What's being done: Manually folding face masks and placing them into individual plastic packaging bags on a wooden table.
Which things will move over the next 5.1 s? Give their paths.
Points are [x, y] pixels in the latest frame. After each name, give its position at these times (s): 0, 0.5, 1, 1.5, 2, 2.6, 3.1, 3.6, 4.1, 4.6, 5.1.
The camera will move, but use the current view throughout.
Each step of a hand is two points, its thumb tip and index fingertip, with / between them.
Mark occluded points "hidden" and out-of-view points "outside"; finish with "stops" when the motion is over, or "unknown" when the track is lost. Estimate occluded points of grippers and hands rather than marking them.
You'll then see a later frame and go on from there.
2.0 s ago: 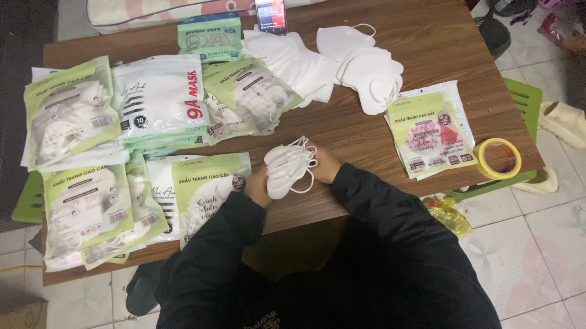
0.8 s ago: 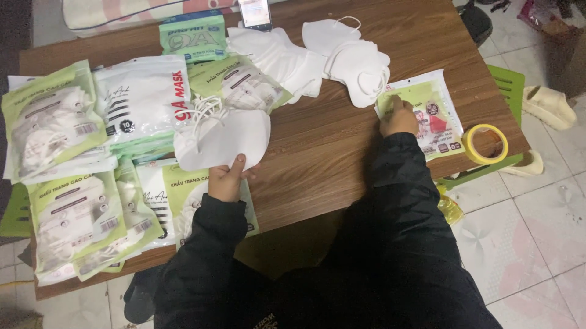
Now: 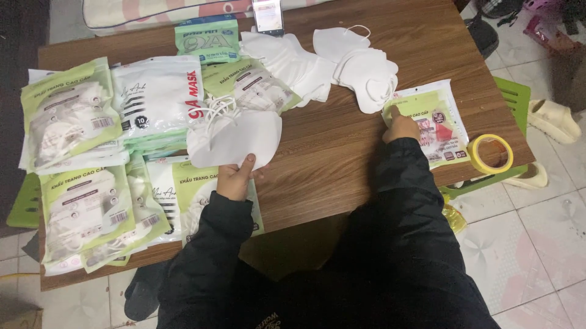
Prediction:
bundle of folded white masks: [234, 137] [236, 139] [237, 138] [238, 139] [232, 138] [223, 136] [237, 139] [280, 157] [328, 125] [329, 127] [331, 140]
light green plastic mask bag: [428, 126] [431, 128] [432, 125] [433, 122] [435, 97] [325, 145] [299, 162] [304, 179] [292, 163] [273, 160] [264, 162]
left hand: [256, 151]/[252, 140] [268, 141]/[255, 151] [268, 141]/[258, 149] [255, 151]/[252, 143] [251, 148]/[247, 142] [252, 140]/[246, 146] [255, 155]/[257, 145] [291, 176]/[290, 174] [313, 200]/[308, 179] [290, 186]/[281, 179] [269, 166]/[273, 174]
right hand: [390, 131]/[393, 109] [393, 135]/[397, 98] [398, 119]/[396, 104] [400, 111]/[400, 104] [417, 103]/[417, 102] [346, 124]/[344, 114] [311, 143]/[315, 142] [290, 157]/[288, 149] [335, 121]/[340, 110] [335, 123]/[342, 113] [338, 139]/[350, 117]

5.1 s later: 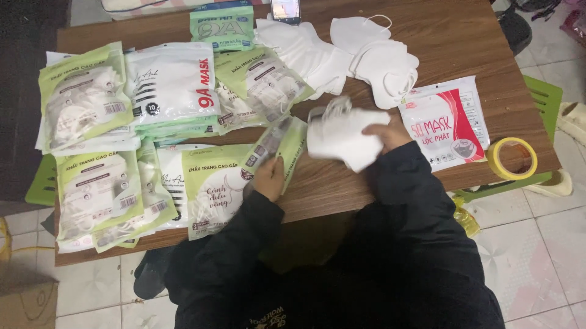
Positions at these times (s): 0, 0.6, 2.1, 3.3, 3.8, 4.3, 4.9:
bundle of folded white masks: [346, 134] [317, 200] [310, 171] hidden hidden hidden hidden
light green plastic mask bag: [277, 154] [285, 153] [267, 160] [310, 187] [291, 179] [252, 186] [221, 198]
left hand: [281, 158]/[285, 166] [294, 170]/[297, 171] [289, 168]/[287, 168] [304, 171]/[294, 156] [273, 159]/[267, 165] [283, 176]/[274, 160] [287, 195]/[288, 187]
right hand: [354, 134]/[368, 112] [319, 187]/[310, 183] [309, 163]/[308, 157] [307, 159]/[307, 151] [320, 136]/[319, 134] [285, 174]/[286, 162] [237, 174]/[244, 161]

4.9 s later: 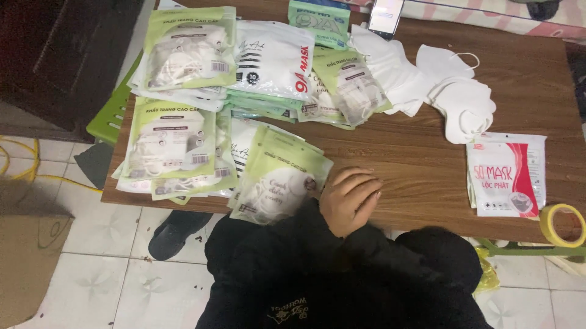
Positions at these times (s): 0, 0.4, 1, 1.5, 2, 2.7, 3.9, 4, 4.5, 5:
light green plastic mask bag: [280, 178] [261, 162] [292, 170] [314, 164] [303, 158] [308, 159] stops
small pile of white masks: [464, 109] [464, 109] [464, 109] [464, 109] [475, 104] [427, 174] [475, 181] stops
white folded face mask: hidden hidden hidden hidden hidden hidden [370, 183] [364, 175] [357, 172] [356, 168]
left hand: [383, 191]/[386, 184] [381, 192]/[385, 188] [375, 182]/[376, 174] [344, 186]/[343, 156] [328, 178]/[329, 151] [355, 164]/[351, 155] [365, 161]/[364, 159] [359, 157]/[358, 155] [353, 150]/[353, 149] [349, 147]/[349, 148]
right hand: [303, 160]/[308, 150] [291, 151]/[299, 140] [342, 163]/[344, 154] [443, 129]/[456, 118] [455, 133]/[472, 109] [408, 171]/[405, 163] [382, 165]/[381, 161] [389, 154]/[386, 150] [394, 162]/[405, 139] [408, 148]/[405, 142]

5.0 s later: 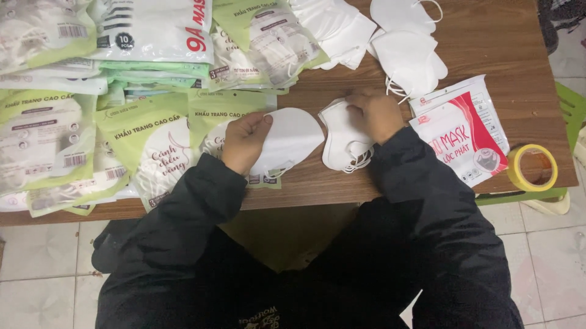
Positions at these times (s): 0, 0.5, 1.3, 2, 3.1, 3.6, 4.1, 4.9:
white folded face mask: [346, 133] [350, 124] [300, 148] [287, 143] hidden hidden hidden hidden
white folded face mask: hidden hidden hidden [345, 135] [301, 151] [292, 148] [287, 147] [287, 144]
left hand: [271, 114]/[275, 117] [265, 114]/[272, 116] [283, 126]/[285, 124] [274, 118]/[279, 117] [286, 127]/[286, 124] [282, 125]/[283, 123] [271, 126]/[282, 123] [275, 123]/[278, 119]
right hand: [350, 106]/[346, 99] [360, 89]/[361, 84] [315, 118]/[314, 115] [338, 123]/[344, 99] [312, 129]/[314, 125] [320, 120]/[322, 109] [336, 125]/[343, 101] [340, 127]/[342, 117]

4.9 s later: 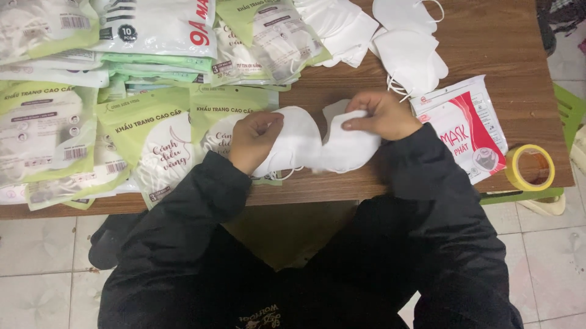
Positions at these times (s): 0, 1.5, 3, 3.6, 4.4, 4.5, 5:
white folded face mask: [349, 143] [293, 147] hidden hidden hidden hidden hidden
white folded face mask: hidden [348, 137] [307, 148] [292, 141] [287, 139] [285, 138] hidden
white folded face mask: hidden hidden hidden [348, 131] [357, 106] [356, 106] [306, 149]
left hand: [277, 118]/[280, 115] [283, 122]/[283, 124] [285, 123]/[286, 125] [275, 117]/[277, 119] [270, 112]/[268, 114] [267, 111]/[265, 113] [288, 126]/[285, 124]
right hand: [342, 124]/[343, 114] [337, 130]/[343, 102] [315, 122]/[314, 116] [342, 114]/[346, 96] [365, 89]/[370, 79] [373, 85]/[378, 78] [314, 127]/[317, 121]

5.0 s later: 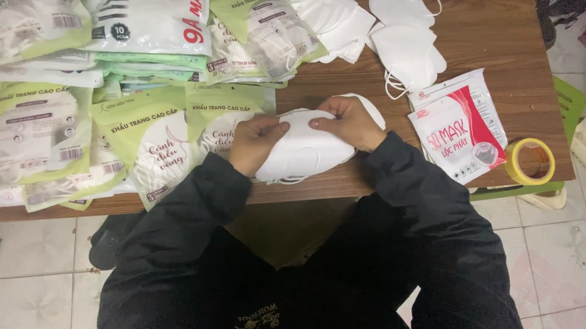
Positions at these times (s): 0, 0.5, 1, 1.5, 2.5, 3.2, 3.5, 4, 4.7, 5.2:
white folded face mask: [304, 145] [293, 142] [292, 142] [287, 142] hidden hidden hidden hidden hidden hidden
white folded face mask: hidden hidden [351, 124] [348, 117] [297, 151] [293, 146] [290, 143] hidden hidden hidden
white folded face mask: hidden hidden hidden hidden [366, 106] [356, 117] [356, 98] [310, 144] [298, 144] [296, 142]
left hand: [286, 122]/[283, 120] [276, 118]/[275, 117] [275, 122]/[273, 105] [277, 128]/[281, 119] [288, 125]/[285, 125] [282, 122]/[280, 123] [275, 117]/[274, 118] [286, 121]/[283, 121] [281, 121]/[280, 123] [280, 120]/[280, 123]
right hand: [312, 123]/[314, 117] [328, 107]/[331, 100] [346, 114]/[356, 98] [357, 98]/[361, 93] [306, 129]/[306, 107] [356, 107]/[365, 93] [370, 80]/[376, 70] [319, 118]/[323, 109] [376, 82]/[377, 77] [402, 73]/[402, 69]

